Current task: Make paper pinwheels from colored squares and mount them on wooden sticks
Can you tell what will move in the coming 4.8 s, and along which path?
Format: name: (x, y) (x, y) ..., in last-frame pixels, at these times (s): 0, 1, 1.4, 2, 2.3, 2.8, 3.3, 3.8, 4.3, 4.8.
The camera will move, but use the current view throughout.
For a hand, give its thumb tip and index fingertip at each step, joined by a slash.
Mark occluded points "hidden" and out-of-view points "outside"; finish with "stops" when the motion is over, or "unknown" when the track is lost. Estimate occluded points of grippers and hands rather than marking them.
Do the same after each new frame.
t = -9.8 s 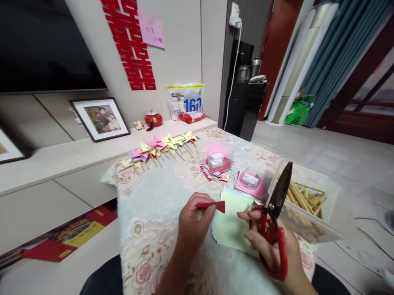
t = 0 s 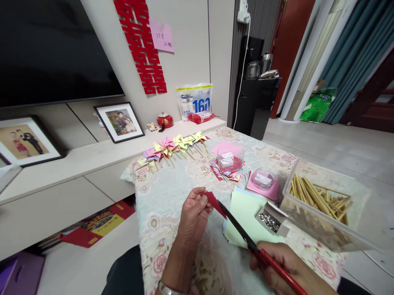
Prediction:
red paper square: (214, 202) (193, 186) (205, 187) (219, 191) (218, 194) (218, 195) (219, 195) (217, 197) stops
red-handled scissors: (259, 252) hidden hidden (233, 270) stops
left hand: (208, 197)/(203, 190) (190, 190)/(186, 185) (203, 193)/(197, 187) (220, 200)/(213, 183) (220, 200)/(215, 183) (223, 201)/(216, 184) (222, 201)/(217, 185) (221, 203)/(216, 186) (216, 195)/(215, 194) (218, 196)/(212, 194)

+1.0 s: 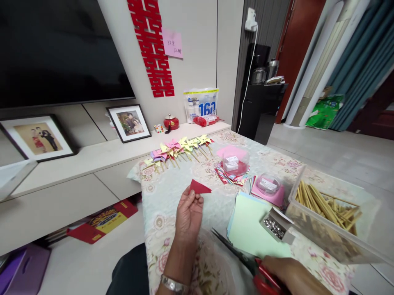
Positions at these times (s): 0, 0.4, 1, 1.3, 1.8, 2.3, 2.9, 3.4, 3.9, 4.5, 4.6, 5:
red paper square: (199, 188) (211, 189) (225, 194) (224, 197) (224, 198) (224, 198) (222, 199) (223, 202) (223, 201) (232, 194) stops
left hand: (196, 191)/(192, 187) (209, 195)/(203, 189) (226, 203)/(219, 185) (226, 203)/(221, 186) (228, 204)/(222, 187) (228, 204)/(222, 187) (226, 206)/(221, 188) (222, 198)/(220, 197) (223, 199)/(218, 197) unknown

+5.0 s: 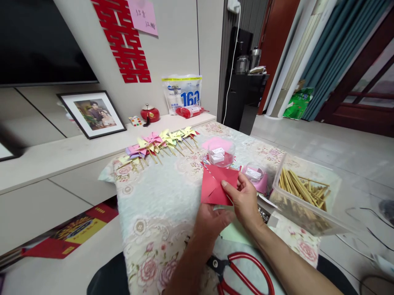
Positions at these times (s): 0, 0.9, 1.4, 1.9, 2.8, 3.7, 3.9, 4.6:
red paper square: (219, 186) (201, 194) (200, 191) (201, 190) (207, 191) (206, 190) (208, 196) (205, 189)
left hand: (236, 208)/(225, 183) (206, 192)/(200, 186) (206, 193)/(201, 190) (207, 194)/(204, 198) (208, 196)/(208, 201) (209, 196)/(207, 201) (211, 198)/(208, 202) (206, 194)/(204, 197)
right hand: (221, 181)/(226, 174) (215, 193)/(211, 184) (210, 207)/(206, 210) (210, 202)/(210, 210) (216, 196)/(217, 204) (215, 197)/(217, 204) (221, 187)/(220, 182) (215, 197)/(215, 203)

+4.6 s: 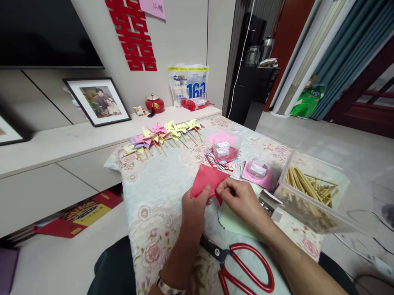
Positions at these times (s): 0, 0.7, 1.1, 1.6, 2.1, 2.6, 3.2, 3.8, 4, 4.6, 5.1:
red paper square: (209, 181) (211, 182) (212, 182) (212, 182) (212, 182) (212, 182) (224, 200) (226, 203) (225, 198) (219, 191) (212, 188)
left hand: (210, 185)/(208, 189) (216, 187)/(213, 187) (217, 188)/(214, 187) (215, 188)/(215, 188) (214, 188)/(215, 189) (216, 188)/(215, 188) (225, 201)/(222, 206) (226, 204)/(224, 209) (221, 192)/(223, 197) (224, 191)/(224, 184) (215, 187)/(214, 182)
right hand: (220, 189)/(219, 195) (219, 191)/(221, 198) (221, 191)/(222, 198) (220, 191)/(222, 197) (221, 191)/(222, 197) (221, 192)/(222, 198) (229, 197)/(221, 169) (231, 203)/(219, 171) (229, 197)/(221, 165) (222, 192)/(221, 162) (229, 187)/(224, 187)

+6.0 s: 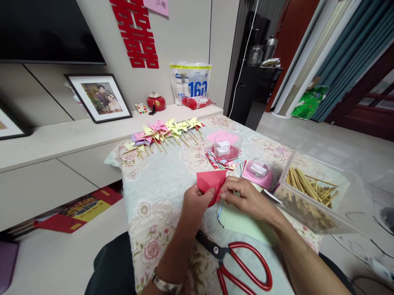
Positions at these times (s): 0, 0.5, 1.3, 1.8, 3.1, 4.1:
red paper square: (211, 184) (212, 186) (214, 187) (214, 187) (227, 207) (226, 205)
left hand: (218, 189)/(215, 186) (219, 189)/(217, 188) (221, 191)/(219, 190) (222, 192)/(220, 191) (231, 210)/(231, 210) (229, 209)/(229, 205)
right hand: (219, 193)/(224, 201) (222, 195)/(226, 200) (224, 196)/(227, 201) (225, 195)/(227, 201) (230, 207)/(220, 174) (231, 207)/(216, 176)

